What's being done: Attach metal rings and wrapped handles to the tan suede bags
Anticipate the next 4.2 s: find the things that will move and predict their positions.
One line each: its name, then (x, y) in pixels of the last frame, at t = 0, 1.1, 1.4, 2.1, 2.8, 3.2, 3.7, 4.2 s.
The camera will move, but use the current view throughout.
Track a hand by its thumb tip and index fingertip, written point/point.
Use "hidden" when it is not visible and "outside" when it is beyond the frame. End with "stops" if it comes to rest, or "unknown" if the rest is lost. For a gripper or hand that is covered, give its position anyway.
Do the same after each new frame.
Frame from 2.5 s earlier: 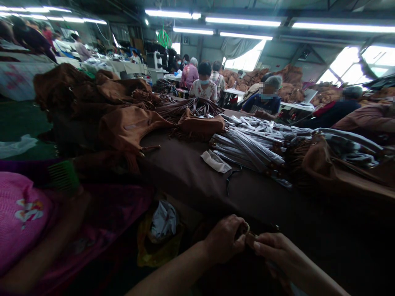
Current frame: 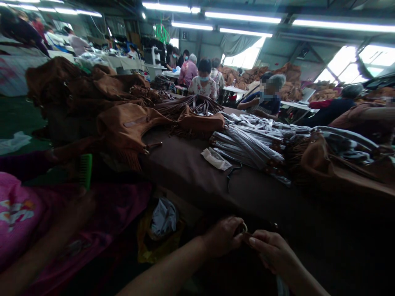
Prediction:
plastic-wrapped bag handle: (279, 280) (274, 284) (274, 290) (268, 291) outside outside outside outside
tan suede bag: (235, 271) (236, 281) (237, 285) (236, 293) outside outside outside outside
gold metal ring: (243, 229) (249, 245) (251, 244) (250, 260) (255, 262) (257, 260) (256, 263) (258, 268)
left hand: (242, 238)/(246, 229) (254, 263)/(247, 246) (254, 245)/(246, 245) (254, 263)/(245, 258) (258, 261)/(248, 256) (259, 263)/(249, 258) (260, 259)/(249, 256) (260, 265)/(251, 262)
right hand: (247, 237)/(253, 248) (251, 255)/(259, 273) (255, 254)/(259, 275) (253, 262)/(262, 285) (259, 264)/(265, 287) (258, 271)/(263, 295) (263, 265)/(268, 288) (263, 265)/(270, 289)

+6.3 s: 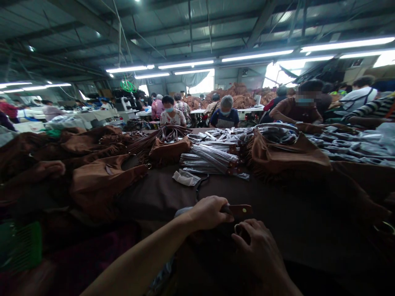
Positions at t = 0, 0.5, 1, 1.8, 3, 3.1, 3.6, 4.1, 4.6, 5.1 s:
plastic-wrapped bag handle: (185, 213) (187, 212) (191, 212) (193, 214) (192, 217) (192, 217) (192, 216) (192, 217) (194, 219) (202, 222)
tan suede bag: (216, 263) (228, 262) (227, 263) (227, 264) (226, 267) (227, 268) (226, 268) (227, 268) (227, 270) (235, 276)
gold metal ring: (238, 229) (262, 237) (258, 237) (256, 238) (255, 238) (256, 239) (254, 239) (257, 239) (259, 239) (265, 245)
left hand: (232, 222)/(226, 216) (241, 239)/(233, 228) (253, 227)/(239, 227) (269, 231)/(254, 234) (262, 233)/(254, 235) (262, 235)/(255, 236) (265, 237)/(254, 237) (266, 235)/(256, 239) (263, 244)/(259, 244) (270, 243)/(261, 245)
right hand: (236, 235)/(237, 230) (258, 241)/(255, 230) (253, 244)/(253, 234) (254, 244)/(253, 232) (254, 245)/(252, 237) (255, 246)/(253, 236) (253, 243)/(253, 236) (253, 244)/(254, 235) (254, 247)/(255, 236) (256, 249)/(259, 241)

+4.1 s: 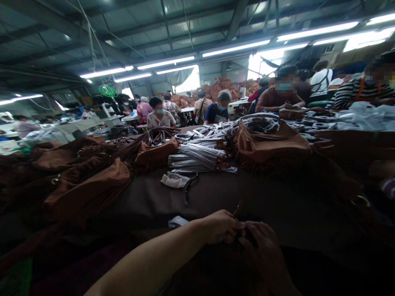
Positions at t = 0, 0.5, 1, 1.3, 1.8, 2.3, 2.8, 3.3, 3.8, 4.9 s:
plastic-wrapped bag handle: (177, 222) (179, 223) (186, 225) (190, 228) (191, 228) (189, 227) (187, 226) (187, 227) (186, 228) (192, 234)
tan suede bag: (216, 267) (217, 269) (224, 274) (229, 280) (233, 282) (230, 277) (228, 275) (226, 275) (227, 279) (233, 279)
gold metal ring: (243, 233) (245, 232) (248, 237) (250, 238) (249, 238) (247, 237) (244, 239) (242, 239) (244, 239) (244, 236)
left hand: (250, 228)/(243, 233) (248, 238)/(246, 237) (255, 235)/(248, 238) (258, 234)/(253, 239) (257, 236)/(251, 240) (255, 233)/(249, 239) (252, 233)/(247, 239) (248, 232)/(244, 238) (242, 234)/(244, 243) (249, 242)/(249, 247)
right hand: (241, 237)/(242, 229) (243, 241)/(244, 229) (244, 242)/(247, 234) (250, 244)/(249, 235) (250, 243)/(251, 236) (247, 241)/(248, 234) (244, 244)/(245, 233) (241, 247)/(244, 233) (244, 244)/(245, 234) (243, 251)/(244, 236)

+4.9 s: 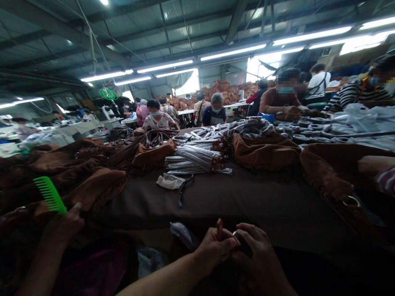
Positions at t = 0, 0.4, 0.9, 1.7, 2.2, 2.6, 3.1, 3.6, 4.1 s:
plastic-wrapped bag handle: (182, 234) (179, 234) (178, 229) (175, 224) (177, 224) (181, 225) (173, 231) (177, 230) (177, 226)
tan suede bag: (222, 280) (223, 279) (216, 275) (213, 280) (211, 281) (214, 290) (215, 284) (216, 285) (211, 287)
gold metal ring: (235, 236) (237, 239) (238, 238) (237, 239) (235, 241) (234, 242) (236, 240) (236, 236) (230, 251)
left hand: (238, 242)/(238, 247) (237, 236)/(233, 241) (240, 231)/(233, 239) (231, 246)/(232, 245) (228, 247)/(229, 245) (225, 253)/(222, 255) (231, 246)/(231, 247) (231, 243)/(233, 242) (225, 251)/(223, 246)
right hand: (234, 251)/(235, 236) (236, 248)/(234, 236) (239, 244)/(235, 237) (240, 243)/(236, 238) (238, 243)/(234, 238) (237, 245)/(233, 240) (238, 245)/(236, 240) (231, 242)/(236, 243) (228, 254)/(231, 252)

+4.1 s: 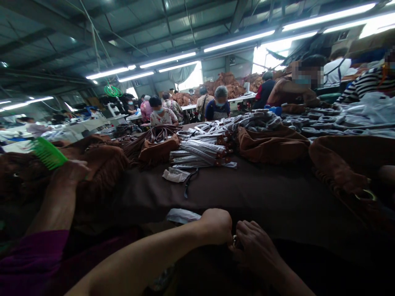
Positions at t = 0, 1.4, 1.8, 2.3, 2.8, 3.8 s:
plastic-wrapped bag handle: (183, 216) (177, 227) (180, 219) (176, 233) stops
tan suede bag: (216, 271) (215, 282) (214, 278) (219, 282) (222, 285) (220, 283)
left hand: (230, 239)/(227, 235) (227, 245)/(226, 241) (231, 255)/(226, 248) (230, 244)/(226, 243) (235, 235)/(231, 237) (234, 249)/(230, 249)

